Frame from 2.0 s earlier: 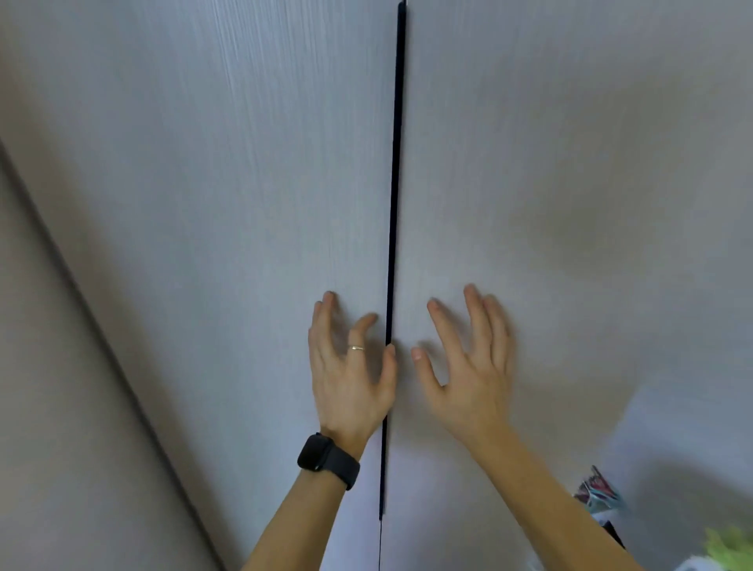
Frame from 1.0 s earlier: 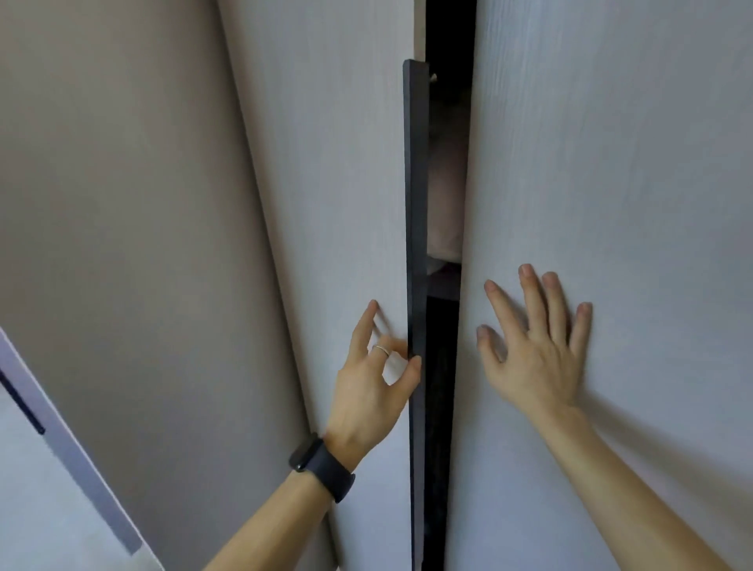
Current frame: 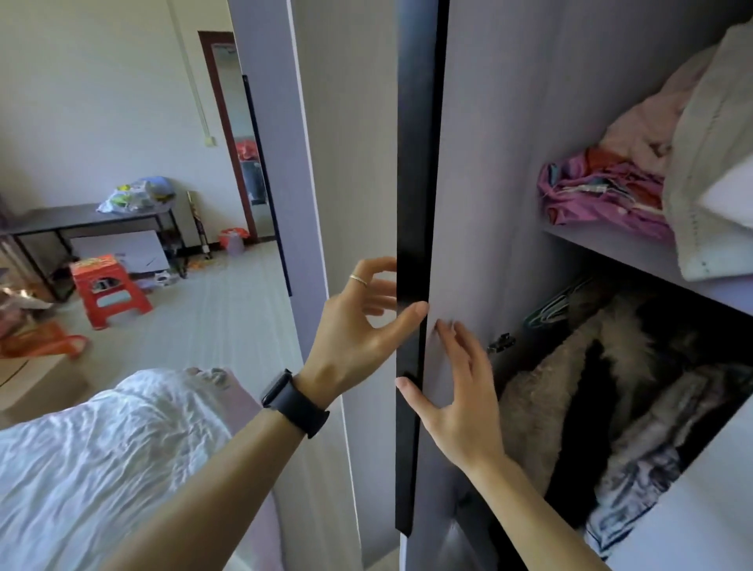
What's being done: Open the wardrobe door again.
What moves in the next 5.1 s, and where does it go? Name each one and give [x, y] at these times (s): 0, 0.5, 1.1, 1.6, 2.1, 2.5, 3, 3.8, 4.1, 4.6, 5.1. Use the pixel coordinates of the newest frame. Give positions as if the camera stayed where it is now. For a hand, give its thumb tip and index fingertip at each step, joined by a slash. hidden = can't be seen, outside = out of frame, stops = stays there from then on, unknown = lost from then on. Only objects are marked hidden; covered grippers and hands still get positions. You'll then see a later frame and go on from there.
wardrobe door with long black handle: [473, 283] [434, 245] [535, 192] stops
plain wardrobe door without handle: [700, 512] [700, 512] [700, 512] [700, 512] hidden outside outside hidden hidden hidden hidden
left hand: [425, 306]/[405, 267] [366, 274]/[353, 252] [412, 324]/[400, 281] outside outside outside outside unknown
right hand: [400, 379]/[439, 319] [359, 355]/[398, 290] [441, 397]/[464, 344] outside outside outside outside unknown

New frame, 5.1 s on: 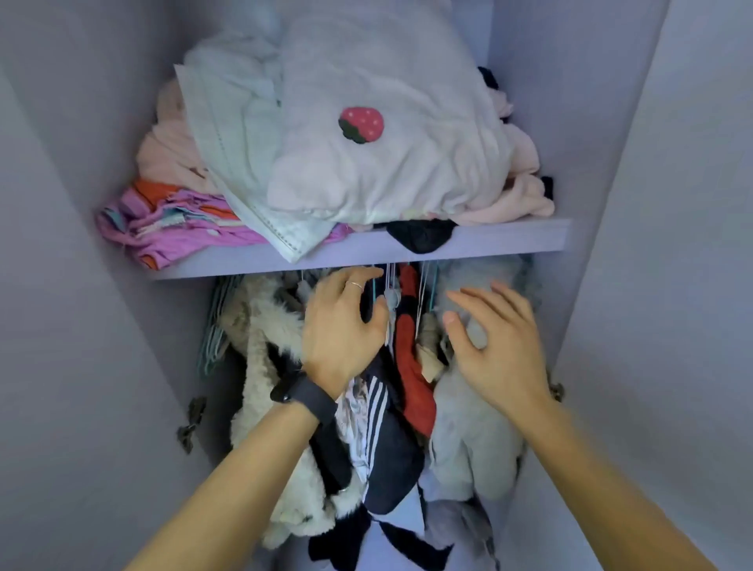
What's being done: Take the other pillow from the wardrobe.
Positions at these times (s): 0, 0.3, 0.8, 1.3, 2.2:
pink pillow with strawberry patch: [388, 106] [388, 106] [393, 109] [388, 101] [401, 89]
left hand: [377, 299]/[376, 274] [333, 157]/[320, 128] [354, 76]/[333, 62] [353, 38]/[312, 25] outside
right hand: [453, 315]/[451, 296] [435, 157]/[436, 136] [441, 91]/[454, 76] [413, 41]/[448, 29] outside

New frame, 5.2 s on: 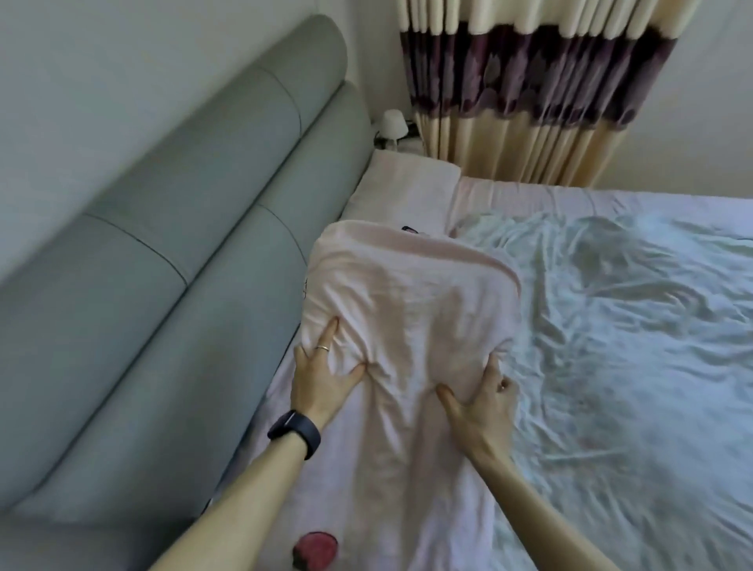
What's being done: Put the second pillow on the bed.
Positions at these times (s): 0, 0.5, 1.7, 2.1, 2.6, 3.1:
pink pillow with strawberry patch: [400, 406] [327, 376] [319, 362] [319, 365] [320, 371] [320, 371]
left hand: [367, 360]/[335, 314] [316, 344]/[294, 315] [293, 367]/[277, 341] [309, 403]/[299, 382] [303, 445]/[286, 417] [300, 437]/[286, 409]
right hand: [439, 385]/[492, 351] [367, 358]/[408, 332] [340, 381]/[381, 361] [327, 400]/[348, 372] [319, 475]/[341, 439] [329, 453]/[334, 425]

